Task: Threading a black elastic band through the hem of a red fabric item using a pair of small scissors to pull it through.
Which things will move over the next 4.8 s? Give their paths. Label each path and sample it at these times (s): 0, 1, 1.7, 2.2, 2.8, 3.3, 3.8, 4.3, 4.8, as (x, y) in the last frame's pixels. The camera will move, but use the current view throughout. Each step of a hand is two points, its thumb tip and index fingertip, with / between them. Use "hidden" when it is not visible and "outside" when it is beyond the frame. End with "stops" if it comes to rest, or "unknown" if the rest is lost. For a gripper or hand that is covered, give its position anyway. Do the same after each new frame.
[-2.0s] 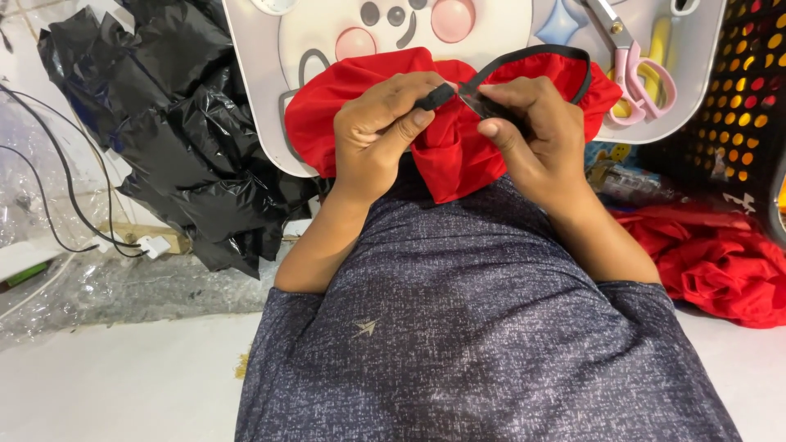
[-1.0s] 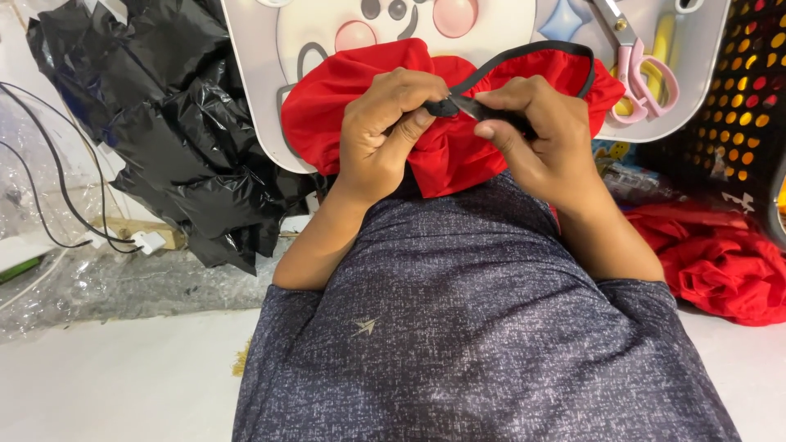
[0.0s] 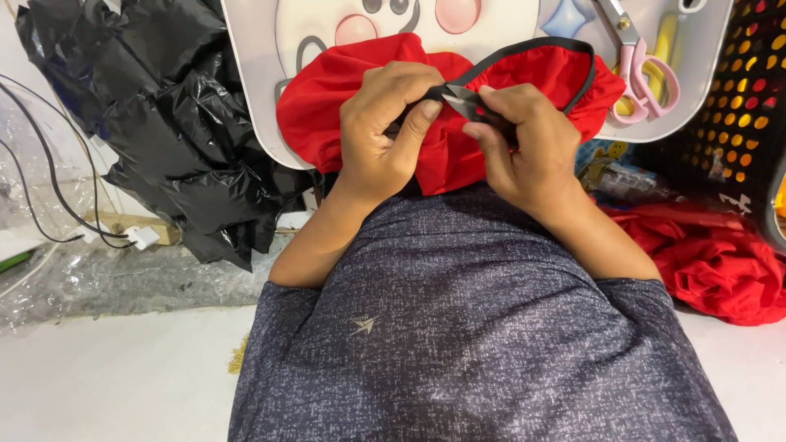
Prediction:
red fabric garment with black elastic trim: (450, 130) (453, 129) (457, 128) (449, 133) (461, 117) (451, 116) (445, 125) (454, 119) (462, 94)
small black thread snips: (479, 109) (487, 107) (487, 116) (473, 118) (500, 105) (476, 87) (472, 109) (488, 100) (498, 120)
left hand: (444, 105)/(450, 90) (453, 113)/(451, 104) (452, 109)/(454, 99) (445, 113)/(444, 106) (450, 103)/(441, 98) (414, 100)/(432, 72) (435, 109)/(430, 81) (440, 115)/(433, 89) (449, 100)/(415, 76)
right hand: (468, 119)/(490, 92) (480, 121)/(490, 95) (475, 122)/(491, 101) (462, 130)/(483, 103) (493, 118)/(506, 89) (476, 106)/(465, 75) (459, 119)/(474, 84) (471, 113)/(486, 78) (453, 138)/(489, 106)

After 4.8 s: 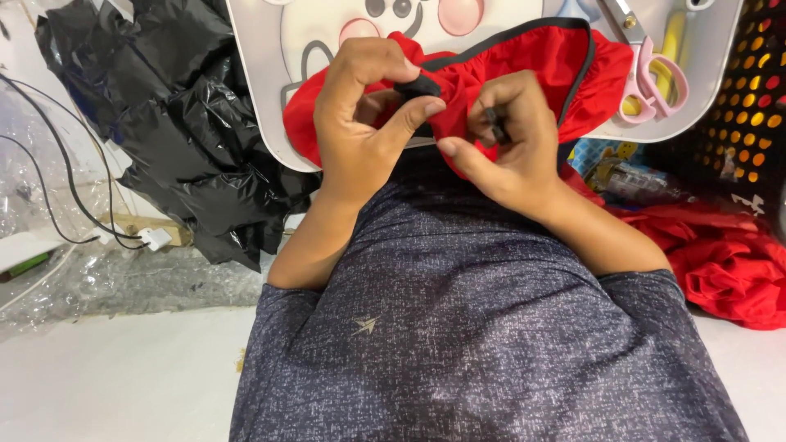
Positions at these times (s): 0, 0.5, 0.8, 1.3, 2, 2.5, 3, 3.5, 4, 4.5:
red fabric garment with black elastic trim: (457, 96) (492, 52) (492, 48) (470, 90) (486, 66) (487, 63) (486, 67) (466, 67) (473, 58) (473, 69)
small black thread snips: (495, 122) (489, 116) (495, 97) (499, 70) (471, 110) (485, 105) (474, 111) (501, 97) (490, 96) (472, 110)
left hand: (445, 103)/(411, 80) (433, 99)/(438, 92) (440, 104)/(440, 98) (435, 100)/(427, 98) (434, 103)/(431, 92) (441, 106)/(435, 106) (443, 101)/(433, 102) (438, 103)/(430, 103) (436, 102)/(431, 105) (425, 101)/(425, 93)
right hand: (450, 140)/(486, 108) (454, 119)/(453, 107) (465, 109)/(463, 89) (475, 100)/(473, 68) (464, 124)/(468, 91) (475, 116)/(477, 88) (472, 125)/(474, 96) (495, 111)/(497, 82) (481, 108)/(482, 79) (466, 120)/(467, 97)

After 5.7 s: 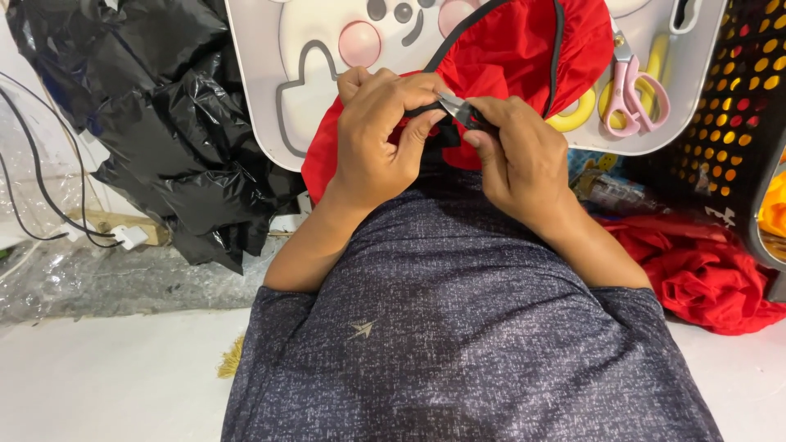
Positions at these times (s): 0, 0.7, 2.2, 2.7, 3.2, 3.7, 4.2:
red fabric garment with black elastic trim: (486, 74) (489, 72) (485, 66) (470, 84) (479, 72) (481, 73) (468, 87)
small black thread snips: (469, 115) (472, 114) (505, 107) (503, 104) (482, 108) (471, 114) (495, 104)
left hand: (448, 107)/(438, 107) (445, 107)/(440, 107) (448, 122)/(435, 80) (429, 110)/(418, 77) (429, 118)/(415, 76) (432, 118)/(415, 67) (429, 115)/(421, 67)
right hand: (468, 130)/(471, 103) (474, 125)/(475, 100) (467, 116)/(472, 114) (489, 114)/(498, 81) (470, 119)/(484, 93) (461, 123)/(474, 98) (476, 122)/(490, 97)

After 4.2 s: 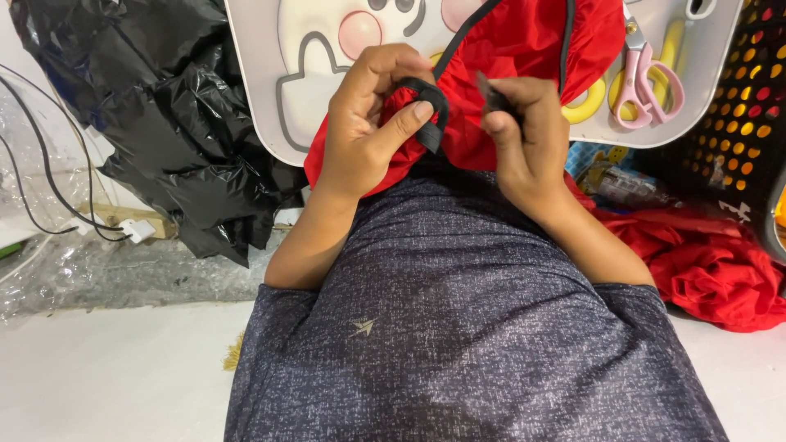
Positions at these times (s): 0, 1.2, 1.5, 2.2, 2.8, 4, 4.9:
red fabric garment with black elastic trim: (469, 83) (471, 69) (470, 72) (467, 82) (470, 129) (485, 102) (482, 115)
small black thread snips: (499, 101) (506, 96) (522, 89) (522, 115) (519, 84) (522, 90) (513, 101)
left hand: (430, 113)/(421, 64) (442, 108)/(448, 83) (411, 90)/(426, 74) (449, 119)/(447, 100) (414, 105)/(432, 108) (428, 97)/(440, 84) (448, 98)/(445, 77)
right hand: (479, 119)/(493, 93) (453, 134)/(477, 90) (488, 98)/(506, 75) (459, 114)/(511, 105) (490, 119)/(483, 101) (515, 108)/(532, 53) (495, 112)/(512, 78)

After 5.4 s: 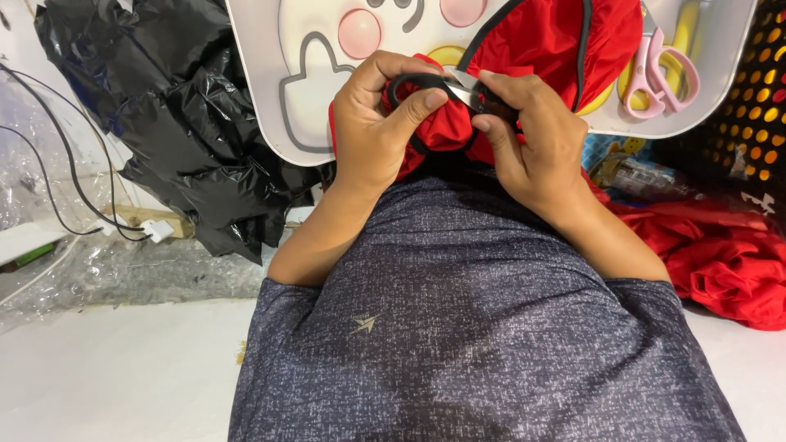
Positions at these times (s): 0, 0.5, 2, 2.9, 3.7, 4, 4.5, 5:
red fabric garment with black elastic trim: (504, 59) (503, 59) (462, 65) (459, 89) (506, 51) (461, 53) (437, 78) (421, 88)
small black thread snips: (485, 99) (477, 100) (514, 120) (554, 85) (500, 100) (555, 90) (581, 36) (491, 37)
left hand: (445, 100)/(429, 77) (451, 105)/(433, 86) (409, 91)/(395, 98) (352, 112)/(364, 120) (379, 83)/(381, 68) (330, 65)/(346, 92) (292, 73)/(303, 74) (284, 68)/(295, 64)
right hand: (471, 113)/(488, 76) (475, 114)/(488, 80) (494, 81)/(519, 94) (512, 99)/(512, 83) (461, 112)/(457, 87) (514, 84)/(521, 61) (538, 52)/(531, 35) (468, 44)/(435, 37)

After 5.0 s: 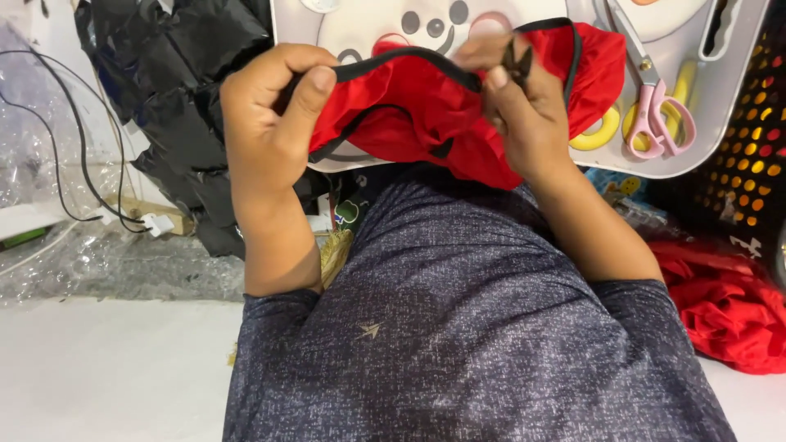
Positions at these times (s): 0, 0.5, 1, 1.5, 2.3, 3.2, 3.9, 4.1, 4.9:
red fabric garment with black elastic trim: (450, 106) (465, 107) (466, 91) (477, 114) (454, 101) (440, 67) (445, 82) (444, 80) (444, 92)
small black thread snips: (517, 68) (507, 130) (543, 152) (573, 122) (599, 100) (525, 183) (536, 194) (544, 189) (586, 130)
left hand: (331, 75)/(339, 72) (415, 117)/(428, 98) (354, 76)/(348, 126) (403, 100)/(398, 100) (277, 4)/(274, 5) (461, 118)/(445, 138) (412, 117)/(407, 140) (414, 114)/(409, 134) (426, 132)/(419, 121)
right hand: (495, 72)/(465, 63) (466, 88)/(484, 81) (536, 99)/(550, 109) (518, 101)/(530, 97) (559, 63)/(572, 74) (498, 121)/(513, 124) (524, 132)/(541, 141) (530, 126)/(541, 132) (536, 114)/(535, 107)

